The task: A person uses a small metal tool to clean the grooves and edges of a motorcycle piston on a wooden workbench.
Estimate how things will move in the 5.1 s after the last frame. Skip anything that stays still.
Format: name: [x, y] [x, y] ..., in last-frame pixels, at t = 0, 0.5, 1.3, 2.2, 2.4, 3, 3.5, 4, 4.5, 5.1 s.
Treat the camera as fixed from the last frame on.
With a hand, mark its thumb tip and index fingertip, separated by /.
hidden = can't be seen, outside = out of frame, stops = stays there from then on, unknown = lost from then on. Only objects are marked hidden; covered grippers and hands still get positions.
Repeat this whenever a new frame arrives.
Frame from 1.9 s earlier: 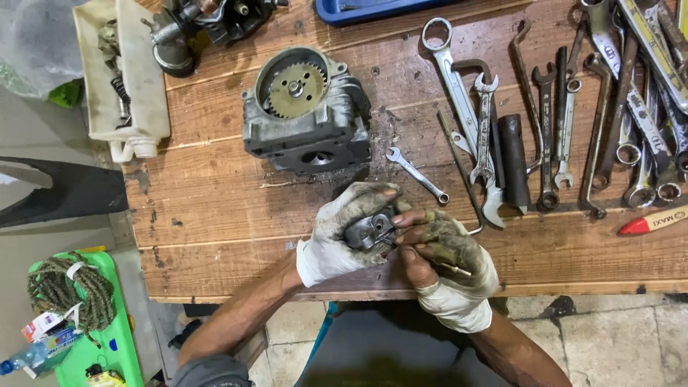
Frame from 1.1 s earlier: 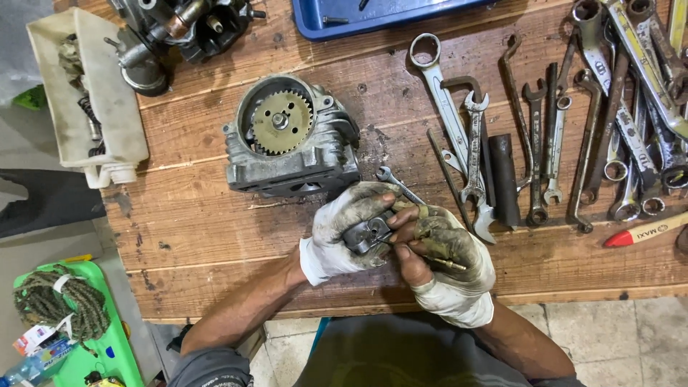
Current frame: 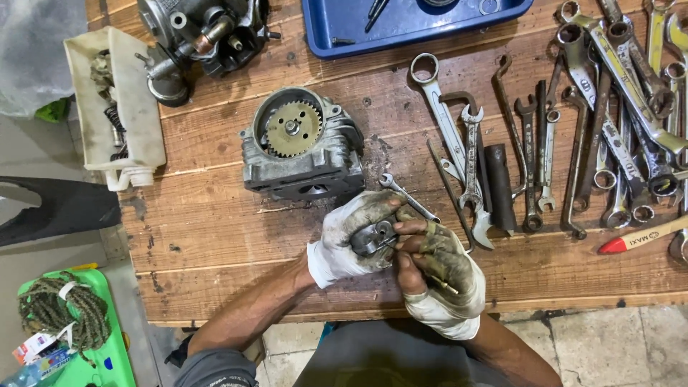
thin metal scraping tool: [429, 273] [429, 277] [423, 275] [428, 281] [430, 281] [423, 287] [425, 284] [435, 285] [442, 283] [432, 288]
left hand: [391, 249]/[394, 201] [395, 252]/[394, 207] [394, 254]/[392, 200] [396, 255]/[395, 202] [396, 256]/[396, 203] [399, 262]/[397, 210] stops
right hand: [405, 259]/[407, 271] [407, 263]/[412, 243] [403, 250]/[408, 264] [401, 253]/[411, 263] [401, 253]/[410, 265] [397, 265]/[405, 271] [402, 255]/[409, 264] [412, 272]/[427, 258] [415, 261]/[424, 273] [407, 264]/[417, 276]

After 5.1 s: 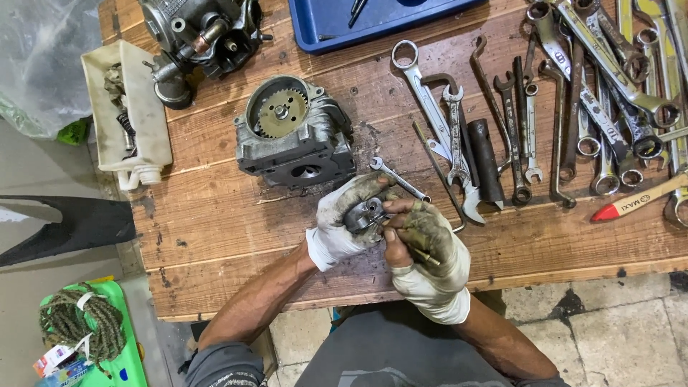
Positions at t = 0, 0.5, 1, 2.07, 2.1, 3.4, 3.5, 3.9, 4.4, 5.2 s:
small gray metal piston: [364, 214] [367, 216] [367, 217] [369, 220] [369, 219] [369, 217] [369, 218] [371, 218] [373, 222] [374, 225]
thin metal scraping tool: [414, 246] [419, 240] [420, 236] [421, 248] [420, 248] [416, 253] [419, 253] stops
left hand: [389, 227]/[382, 180] [386, 232]/[381, 185] [388, 236]/[382, 188] [392, 231]/[390, 187] [392, 232]/[389, 187] [391, 231]/[387, 186] [393, 227]/[389, 187] [393, 230]/[388, 187] [396, 233]/[392, 191] [395, 237]/[393, 194]
right hand: [389, 225]/[399, 236] [390, 221]/[400, 236] [392, 223]/[402, 235] [398, 226]/[400, 244] [398, 227]/[398, 248] [390, 231]/[398, 244] [393, 229]/[404, 239] [388, 230]/[399, 243] [401, 233]/[408, 246] [398, 240]/[409, 249]

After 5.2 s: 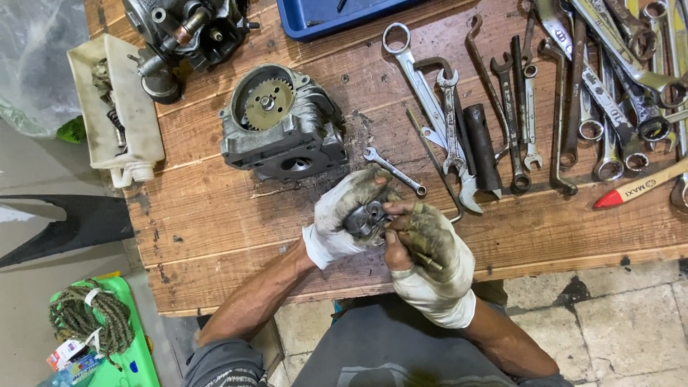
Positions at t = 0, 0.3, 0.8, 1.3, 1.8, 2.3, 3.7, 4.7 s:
right hand: [388, 233]/[400, 243] [395, 232]/[403, 244] [390, 227]/[401, 242] [394, 237]/[400, 256] [391, 237]/[399, 253] [399, 246]/[408, 228] [393, 225]/[403, 237] [390, 228]/[398, 241]

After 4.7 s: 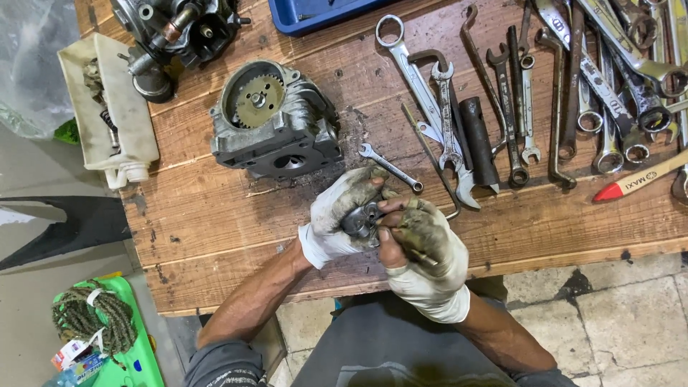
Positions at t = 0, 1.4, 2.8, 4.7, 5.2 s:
small gray metal piston: [362, 219] [365, 218] [363, 219] [409, 329] [369, 215]
thin metal scraping tool: [411, 246] [422, 249] [412, 260] hidden [439, 239]
left hand: [386, 234]/[381, 183] [383, 236]/[376, 180] [388, 228]/[379, 179] [415, 318]/[414, 282] [390, 252]/[374, 164]
right hand: [385, 226]/[394, 239] [399, 245]/[415, 221] [382, 230]/[393, 240] unknown

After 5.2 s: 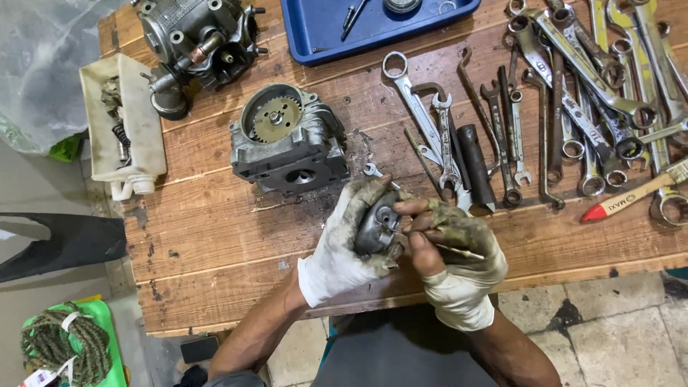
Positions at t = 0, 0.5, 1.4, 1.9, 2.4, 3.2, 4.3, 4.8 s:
thin metal scraping tool: [444, 246] [441, 237] [446, 229] [442, 220] [446, 240] [428, 217] [411, 249] [414, 246]
left hand: [398, 259]/[382, 178] [402, 254]/[386, 186] [404, 246]/[387, 187] [404, 242]/[387, 184] [410, 259]/[394, 190] [399, 260]/[376, 210] [394, 243]/[380, 204] [392, 241]/[379, 202]
right hand: [412, 234]/[425, 231] [410, 223]/[423, 230] [415, 220]/[426, 224] [416, 208]/[427, 213] [414, 226]/[429, 229] [409, 206]/[417, 209] [384, 235]/[392, 244] [387, 232]/[399, 239]

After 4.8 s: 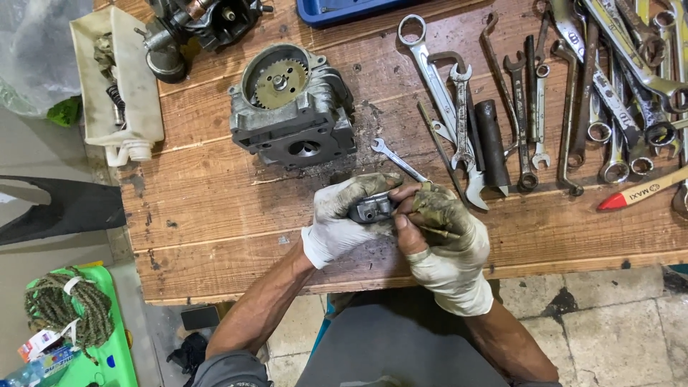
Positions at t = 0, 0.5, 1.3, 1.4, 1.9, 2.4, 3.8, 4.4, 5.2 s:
thin metal scraping tool: [424, 227] [427, 223] [429, 220] [431, 217] [431, 214] [429, 217] [430, 217] [432, 209] [434, 205]
left hand: [398, 220]/[387, 179] [397, 224]/[385, 185] [396, 220]/[386, 182] [396, 219]/[386, 183] [399, 222]/[388, 186] [399, 217]/[388, 181] [402, 218]/[385, 184] [387, 203]/[375, 173] [351, 207]/[342, 183]
right hand: [395, 211]/[407, 219] [400, 209]/[411, 219] [396, 208]/[411, 212] [399, 209]/[414, 212] [399, 208]/[412, 210] [398, 206]/[414, 209] [396, 207]/[412, 209] [401, 200]/[416, 203] [403, 198]/[418, 200]

